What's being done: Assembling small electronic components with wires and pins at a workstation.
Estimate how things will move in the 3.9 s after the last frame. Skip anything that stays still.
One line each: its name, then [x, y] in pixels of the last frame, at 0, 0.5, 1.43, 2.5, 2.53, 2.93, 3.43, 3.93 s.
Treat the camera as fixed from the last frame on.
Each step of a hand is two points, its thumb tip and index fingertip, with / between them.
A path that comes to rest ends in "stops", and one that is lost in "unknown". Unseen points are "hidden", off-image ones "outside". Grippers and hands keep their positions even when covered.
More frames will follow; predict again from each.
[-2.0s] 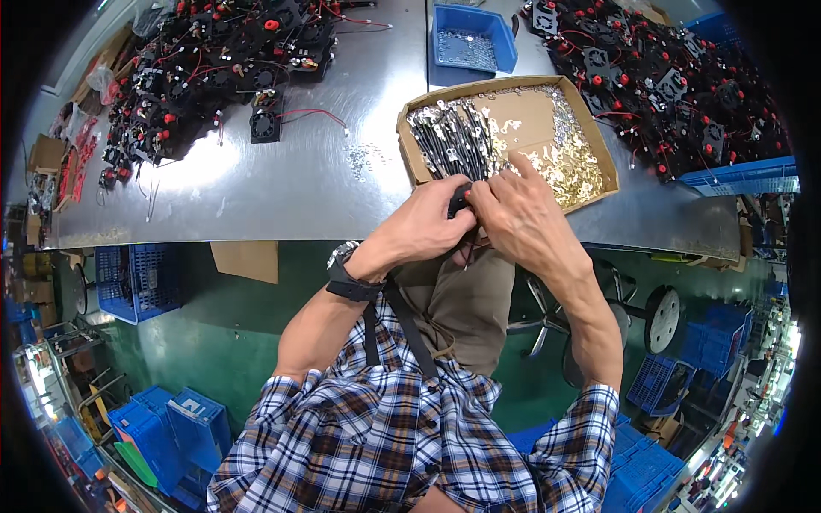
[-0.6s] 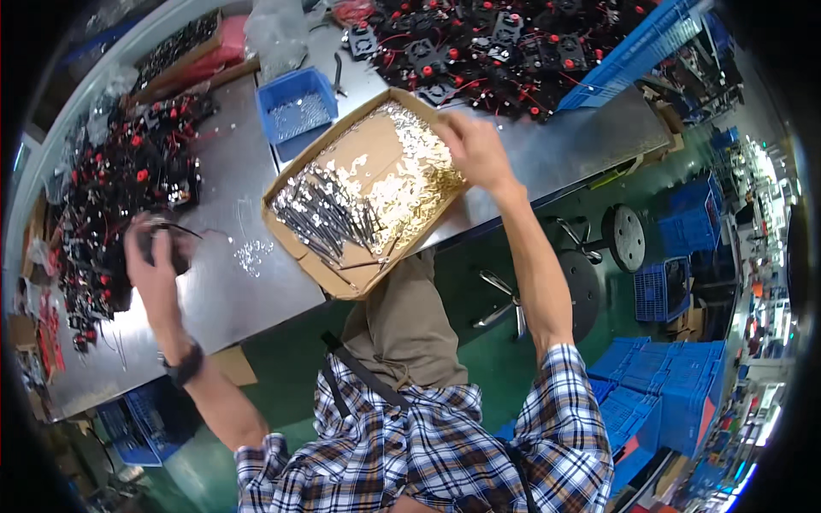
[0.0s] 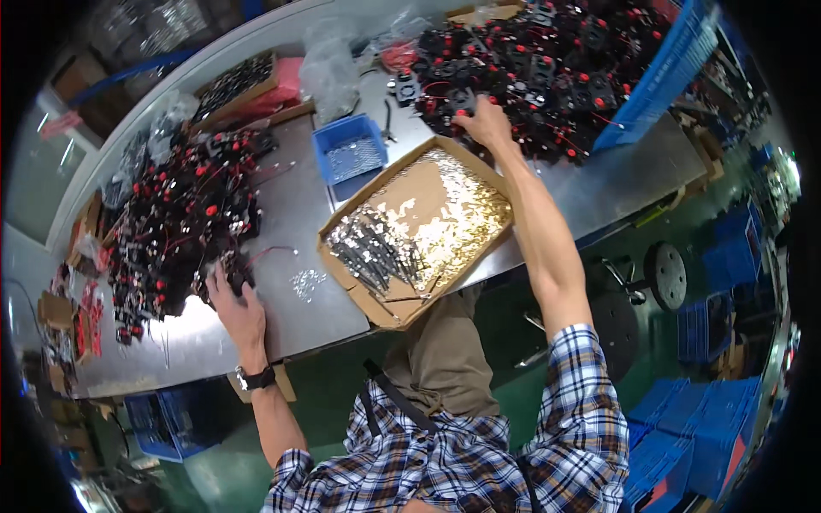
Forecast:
black fan assembly with red knob: [462, 101] [430, 121] [342, 342] [369, 333] [368, 334] [340, 338] [322, 325] [323, 324]
short black wire with ring terminal: hidden hidden hidden [388, 322] [389, 322] [365, 339] [345, 334] [348, 333]
left hand: [243, 283]/[219, 262] [264, 280]/[234, 255] [347, 330]/[351, 307] [381, 325]/[383, 305] [380, 326]/[381, 305] [351, 327]/[347, 313] [332, 313]/[331, 306] [333, 314]/[334, 305]
right hand: [459, 118]/[480, 108] [451, 128]/[441, 125] [404, 281]/[400, 268] [408, 328]/[402, 323] [409, 333]/[400, 327] [402, 355]/[374, 343] [334, 274]/[336, 270] [335, 296]/[335, 289]

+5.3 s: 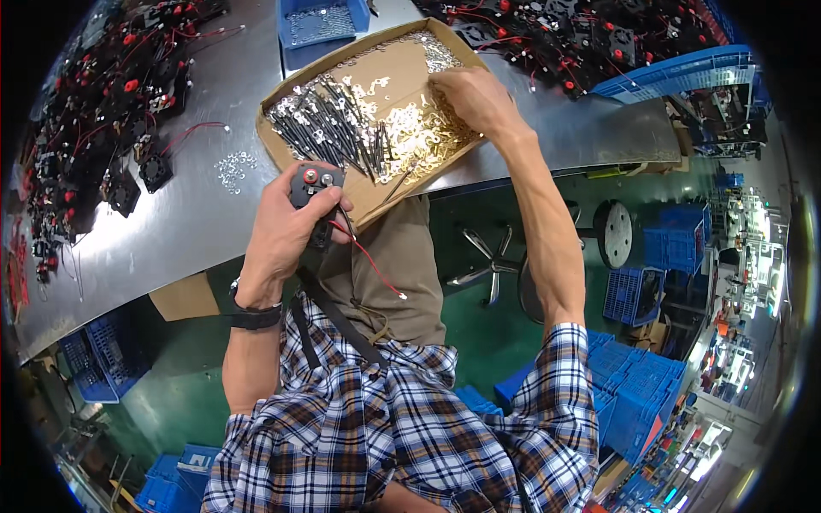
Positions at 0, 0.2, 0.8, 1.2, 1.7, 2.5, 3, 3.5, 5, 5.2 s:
right hand: [449, 85]/[438, 74] [447, 82]/[437, 78] [347, 173]/[348, 171] [339, 169]/[342, 168] [352, 181]/[330, 169] [342, 172]/[348, 175] [340, 178]/[329, 167] [335, 186]/[334, 170] [328, 170]/[325, 169] [322, 168]/[320, 170]

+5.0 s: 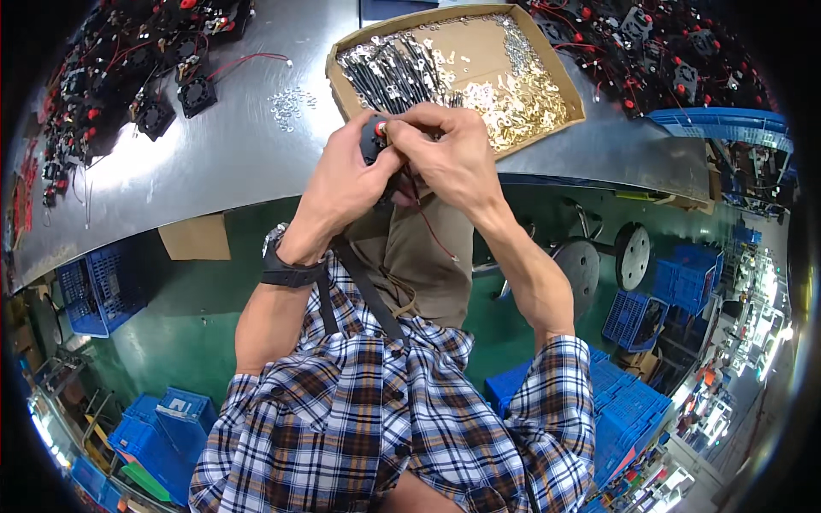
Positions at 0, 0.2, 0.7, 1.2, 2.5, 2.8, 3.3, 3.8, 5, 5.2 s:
black fan assembly with red knob: [380, 146] [375, 146] [333, 189] [413, 148] [396, 141] [396, 141] [399, 143] [393, 146] hidden hidden
short black wire with ring terminal: [414, 187] [411, 186] [421, 185] [431, 183] [422, 181] [425, 182] [425, 171] hidden hidden hidden
left hand: [403, 144]/[403, 134] [399, 142]/[400, 128] [340, 172]/[355, 156] [423, 140]/[432, 130] [415, 136]/[416, 130] [413, 137]/[414, 128] [412, 139]/[417, 131] [397, 135]/[407, 123] [266, 121]/[265, 104] [283, 117]/[285, 101]
right hand: [396, 126]/[390, 126] [391, 124]/[384, 126] [404, 88]/[399, 76] [516, 54]/[504, 41] [415, 121]/[414, 118] [424, 133]/[416, 125] [428, 147]/[419, 122] [435, 144]/[431, 108] [570, 47]/[590, 51] [586, 63]/[601, 63]

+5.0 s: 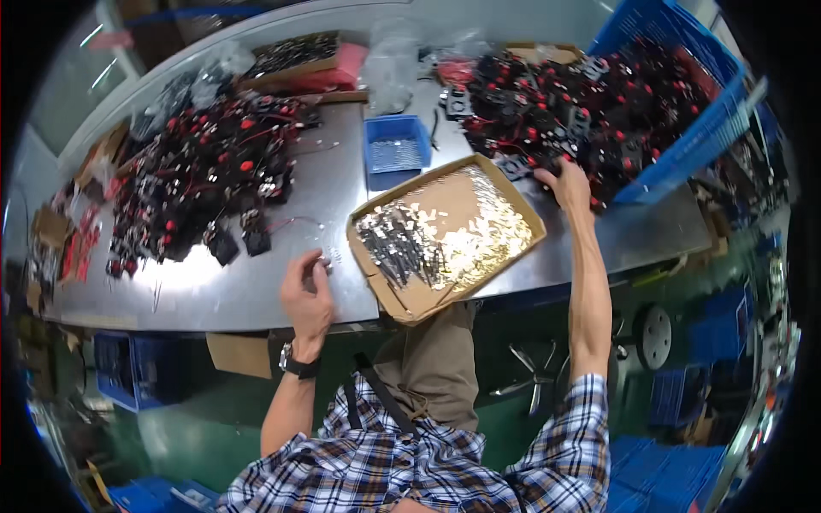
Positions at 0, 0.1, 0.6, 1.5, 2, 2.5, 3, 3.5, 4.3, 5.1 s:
black fan assembly with red knob: [552, 167] [558, 172] [403, 285] [391, 306] [397, 302] [380, 305] [320, 322] [328, 313] [387, 294] [380, 304]
short black wire with ring terminal: hidden hidden hidden [479, 279] [427, 293] [403, 305] [351, 322] [352, 321] hidden [409, 321]
left hand: [309, 267]/[308, 255] [321, 266]/[322, 254] [378, 264]/[419, 264] [404, 301]/[409, 283] [411, 301]/[403, 268] [396, 302]/[390, 277] [331, 318]/[333, 304] [340, 308]/[341, 296] [403, 295]/[404, 284] [397, 300]/[399, 289]
right hand: [534, 172]/[553, 166] [548, 181]/[562, 174] [414, 328]/[406, 312] [476, 251]/[470, 241] [437, 293]/[434, 295] [409, 305]/[407, 301] [343, 285]/[342, 280] [342, 282]/[344, 278] [405, 283]/[408, 287] [453, 284]/[457, 284]

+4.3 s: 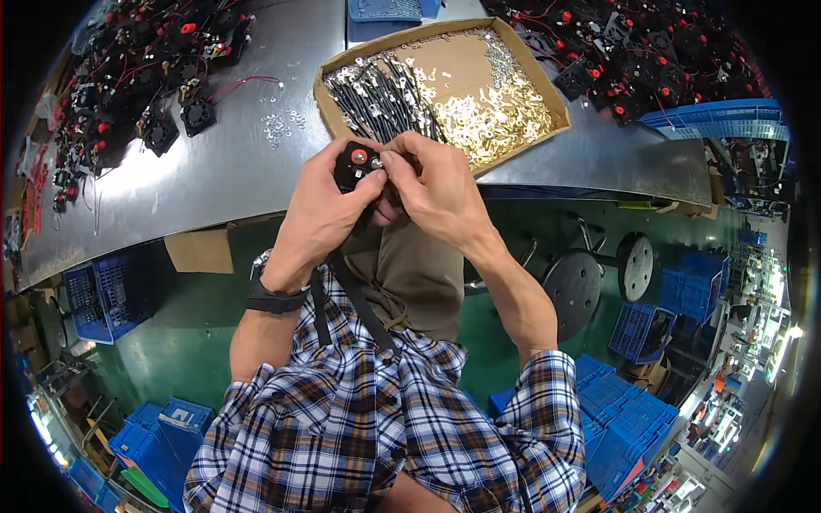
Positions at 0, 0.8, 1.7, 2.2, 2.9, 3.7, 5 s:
short black wire with ring terminal: hidden [388, 207] [406, 204] [400, 202] [395, 203] [399, 203] hidden
right hand: [386, 157]/[389, 161] [447, 163]/[450, 163] [409, 169]/[410, 164] [396, 168]/[400, 173] [502, 76]/[499, 71] [393, 163]/[398, 164] [378, 173]/[399, 168]

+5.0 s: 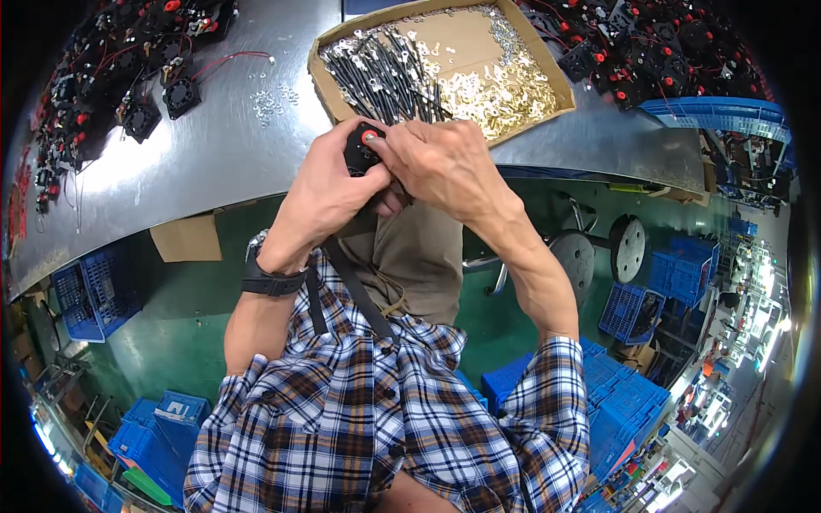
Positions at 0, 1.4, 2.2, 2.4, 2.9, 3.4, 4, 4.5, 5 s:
black fan assembly with red knob: [367, 153] [373, 156] [372, 156] [354, 169] [310, 196] [364, 153] stops
short black wire with ring terminal: hidden [401, 188] [403, 188] [386, 193] [340, 208] [394, 178] [384, 178] [388, 180] [394, 192]
left hand: [387, 167]/[392, 143] [398, 168]/[398, 147] [392, 152]/[398, 139] [369, 159]/[382, 146] [315, 180]/[335, 169] [367, 137]/[390, 130] [374, 133]/[394, 132] [378, 133]/[396, 136] [381, 135]/[391, 142]
right hand: [378, 151]/[401, 147] [431, 110]/[428, 110] [385, 142]/[382, 138] [382, 108]/[380, 104] [315, 97]/[301, 88] [429, 22]/[431, 26] [431, 24]/[436, 23] [393, 75]/[397, 69] [378, 120]/[384, 124]

